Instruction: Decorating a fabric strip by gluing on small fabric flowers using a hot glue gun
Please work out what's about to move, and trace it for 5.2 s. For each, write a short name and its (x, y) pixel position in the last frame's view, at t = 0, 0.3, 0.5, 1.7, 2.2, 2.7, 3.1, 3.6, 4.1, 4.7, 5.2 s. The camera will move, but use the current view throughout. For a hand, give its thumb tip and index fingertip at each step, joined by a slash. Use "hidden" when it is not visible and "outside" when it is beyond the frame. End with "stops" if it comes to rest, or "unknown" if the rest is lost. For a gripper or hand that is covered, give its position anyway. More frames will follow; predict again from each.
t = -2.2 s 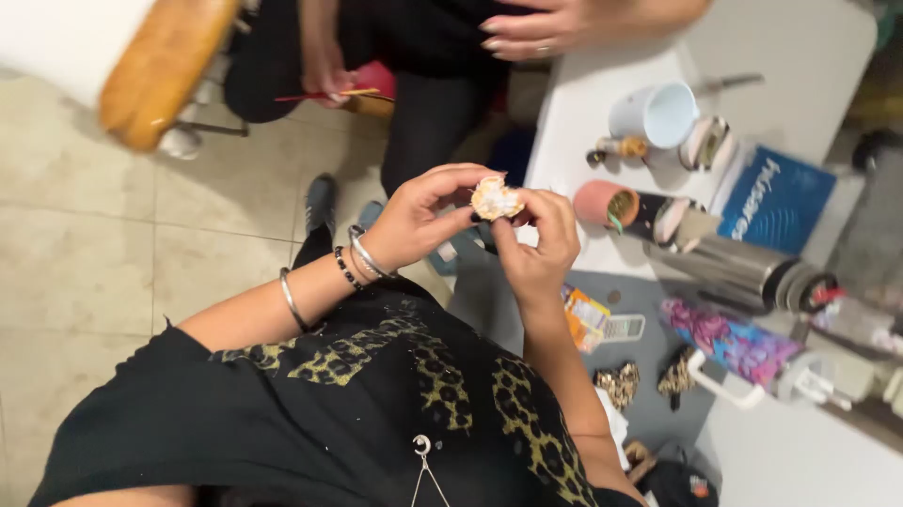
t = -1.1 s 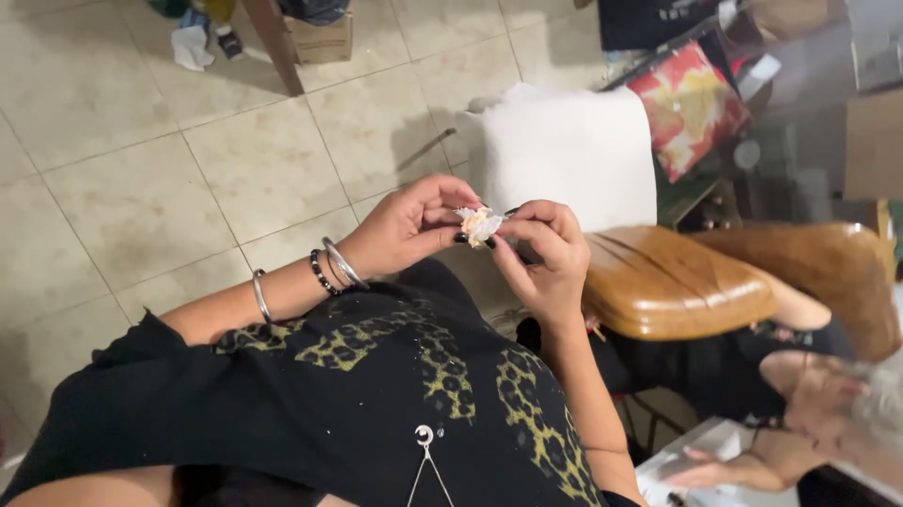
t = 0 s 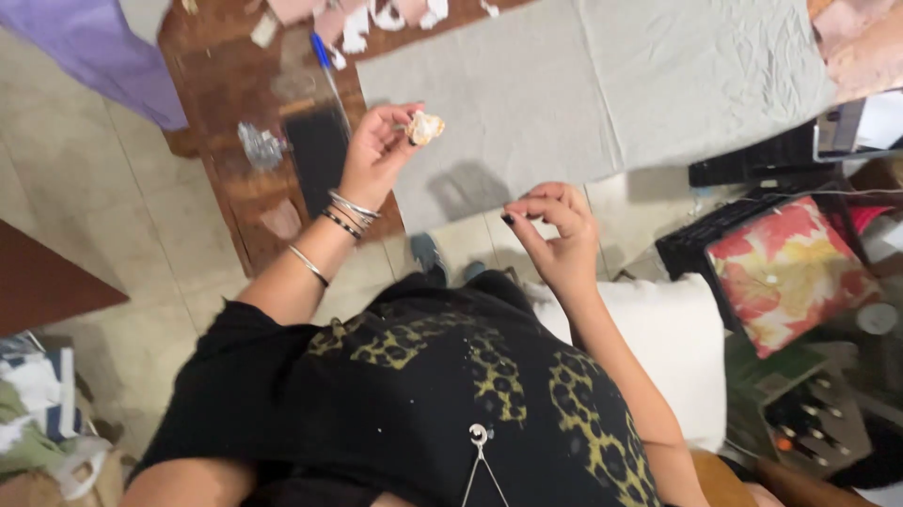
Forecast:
small white and orange fabric flower: (425, 128) (412, 96) (412, 88) (432, 86) (435, 79) (479, 92) (416, 157) (433, 146) (503, 88) (495, 119) (479, 121)
left hand: (419, 135)/(408, 121) (408, 103)/(396, 93) (407, 101)/(396, 88) (423, 96)/(421, 78) (424, 92)/(421, 74) (469, 105)/(459, 78) (413, 171)/(398, 149) (432, 157)/(415, 139) (486, 91)/(488, 69) (479, 117)/(486, 92) (464, 125)/(464, 94)
right hand: (506, 213)/(510, 206) (501, 168)/(503, 159) (497, 139)/(496, 130) (505, 137)/(504, 128) (505, 137)/(505, 127) (529, 68)/(533, 63) (516, 87)/(518, 86) (529, 115)/(527, 98) (593, 123)/(591, 107) (516, 119)/(524, 94) (488, 124)/(497, 115)

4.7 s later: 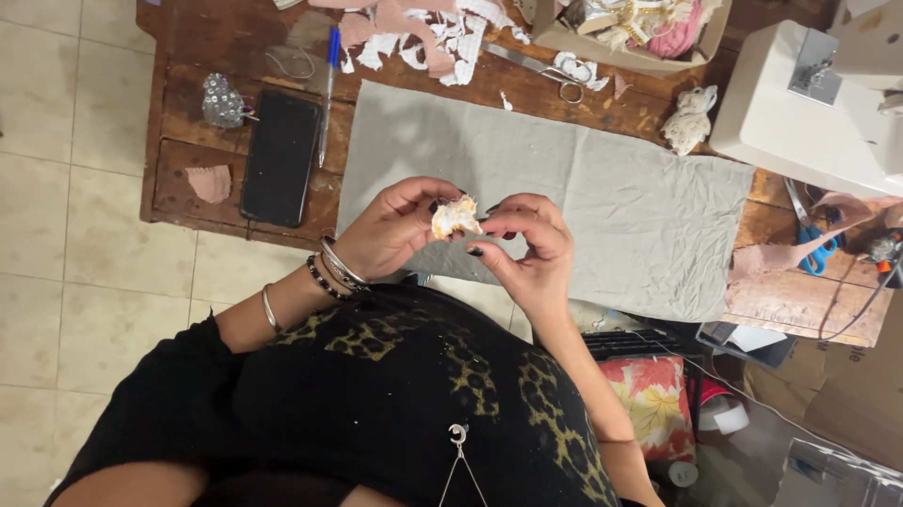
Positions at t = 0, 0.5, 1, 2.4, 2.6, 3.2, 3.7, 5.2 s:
small white and orange fabric flower: (454, 217) (437, 216) (427, 195) (429, 237) (433, 230) (435, 236) (434, 237) (404, 208)
left hand: (441, 209)/(458, 189) (423, 211)/(439, 181) (409, 199)/(424, 169) (421, 235)/(435, 206) (418, 233)/(429, 203) (428, 243)/(434, 211) (430, 244)/(439, 215) (392, 216)/(391, 192)
right hand: (466, 241)/(483, 223) (442, 228)/(453, 224) (444, 233)/(454, 220) (420, 251)/(426, 213) (428, 273)/(453, 220) (453, 241)/(462, 239) (446, 249)/(445, 243) (524, 107)/(507, 91)

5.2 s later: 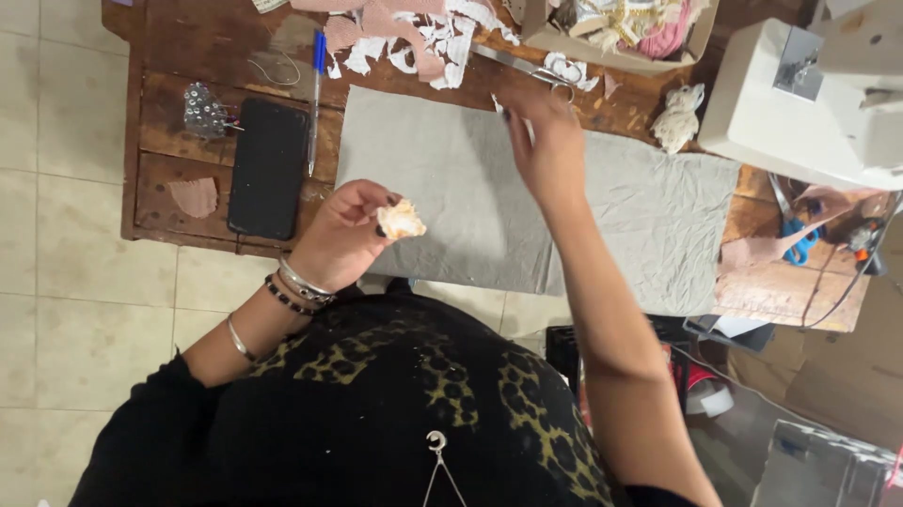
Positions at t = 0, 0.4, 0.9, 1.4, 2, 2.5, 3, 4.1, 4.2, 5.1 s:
small white and orange fabric flower: (401, 220) (351, 226) (376, 215) (389, 231) (394, 251) (397, 259) (391, 241) (397, 230) (397, 231) (398, 241)
silver metal scissors: (528, 68) (493, 53) (492, 153) (405, 252) (387, 270) (403, 274) (399, 263) (457, 251) (459, 250) (462, 258)
left hand: (389, 229)/(387, 204) (336, 240)/(333, 214) (362, 226)/(360, 196) (380, 242)/(378, 211) (385, 260)/(385, 234) (385, 268)/(385, 242) (387, 251)/(383, 228) (383, 236)/(381, 210) (382, 232)/(376, 209) (387, 242)/(375, 227)
right hand: (516, 111)/(499, 96) (535, 69)/(518, 48) (501, 156)/(506, 164) (444, 275)/(441, 261) (435, 286)/(428, 281) (442, 294)/(436, 293) (438, 277)/(436, 283) (423, 248)/(429, 241) (418, 248)/(426, 235) (413, 248)/(420, 244)

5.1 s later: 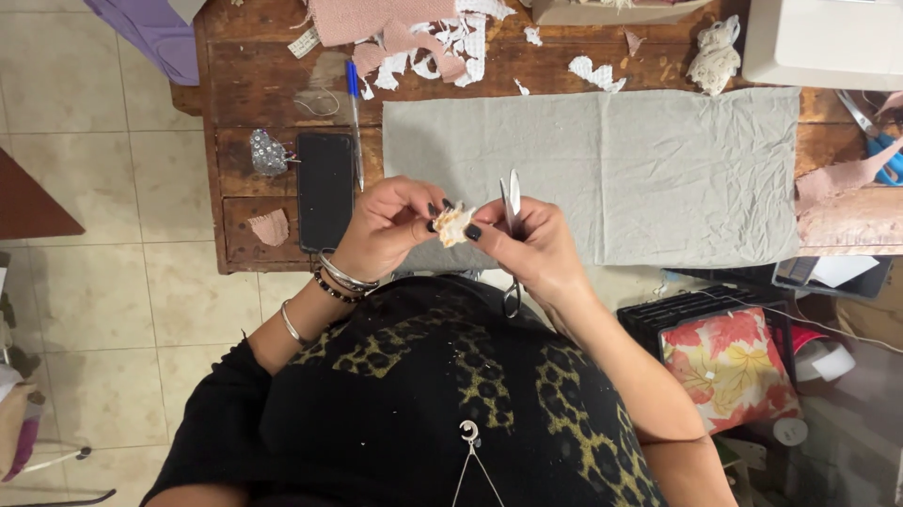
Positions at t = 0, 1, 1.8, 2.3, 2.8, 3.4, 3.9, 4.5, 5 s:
small white and orange fabric flower: (451, 224) (371, 220) (316, 191) (275, 102) (273, 95) (278, 84) (275, 93) (267, 89) (267, 89)
silver metal scissors: (514, 225) (569, 176) (489, 51) (502, 48) stops
left hand: (442, 226)/(429, 215) (358, 232)/(341, 208) (300, 195)/(298, 177) (261, 97)/(258, 81) (248, 62)/(258, 49) (264, 83)/(272, 70) (260, 92)/(269, 78) (243, 226)/(248, 246) (343, 283)/(359, 263)
right hand: (466, 227)/(472, 223) (515, 179)/(533, 191) (463, 75)/(475, 74) (496, 211)/(502, 207) (480, 223)/(490, 236) (462, 215)/(478, 182) (465, 225)/(477, 196) (394, 234)/(400, 240) (346, 330)/(341, 279)

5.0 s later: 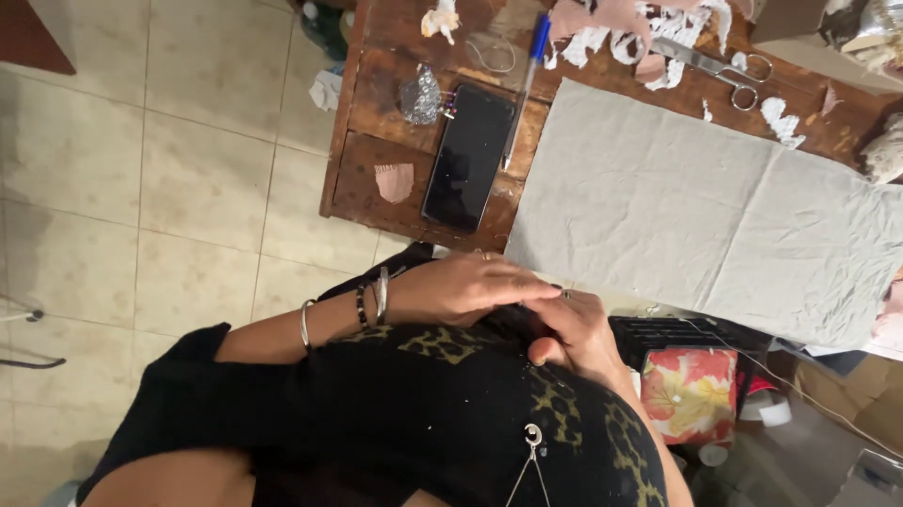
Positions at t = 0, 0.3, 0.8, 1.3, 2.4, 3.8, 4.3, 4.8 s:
pink scalloped fabric strip: (621, 20) (621, 20) (621, 20) (602, 19) (656, 310) (552, 487) outside outside
left hand: (506, 292)/(553, 288) (510, 295)/(529, 272) (470, 225)/(485, 217) (472, 227)/(484, 233) (658, 323)/(662, 312) outside/(565, 504) outside outside
right hand: (531, 361)/(509, 289) (508, 345)/(510, 281) (564, 263)/(567, 258) (648, 29)/(648, 27) (772, 434)/(765, 431) outside outside outside

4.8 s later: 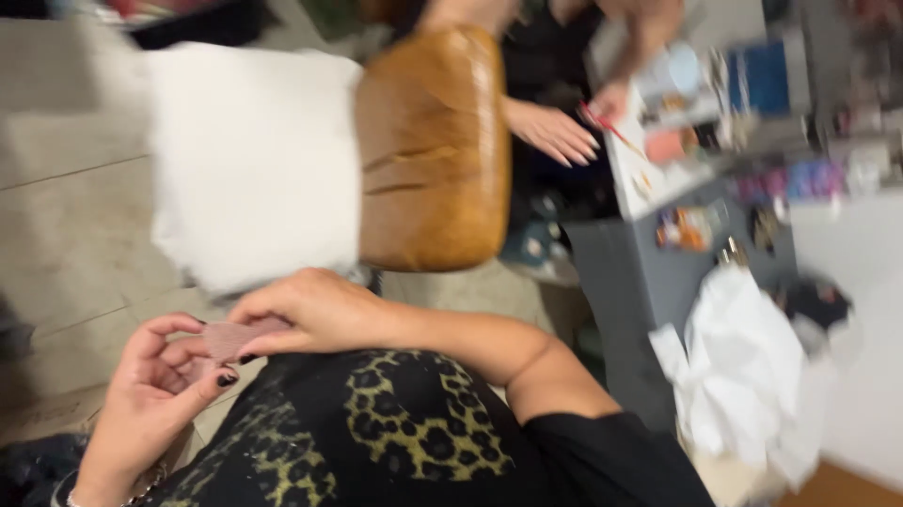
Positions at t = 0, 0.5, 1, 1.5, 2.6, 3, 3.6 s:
pink scalloped fabric strip: (237, 337) outside outside hidden hidden outside outside
left hand: (226, 377)/(201, 329) outside outside outside outside outside outside
right hand: (244, 355)/(228, 332) outside outside outside outside outside unknown

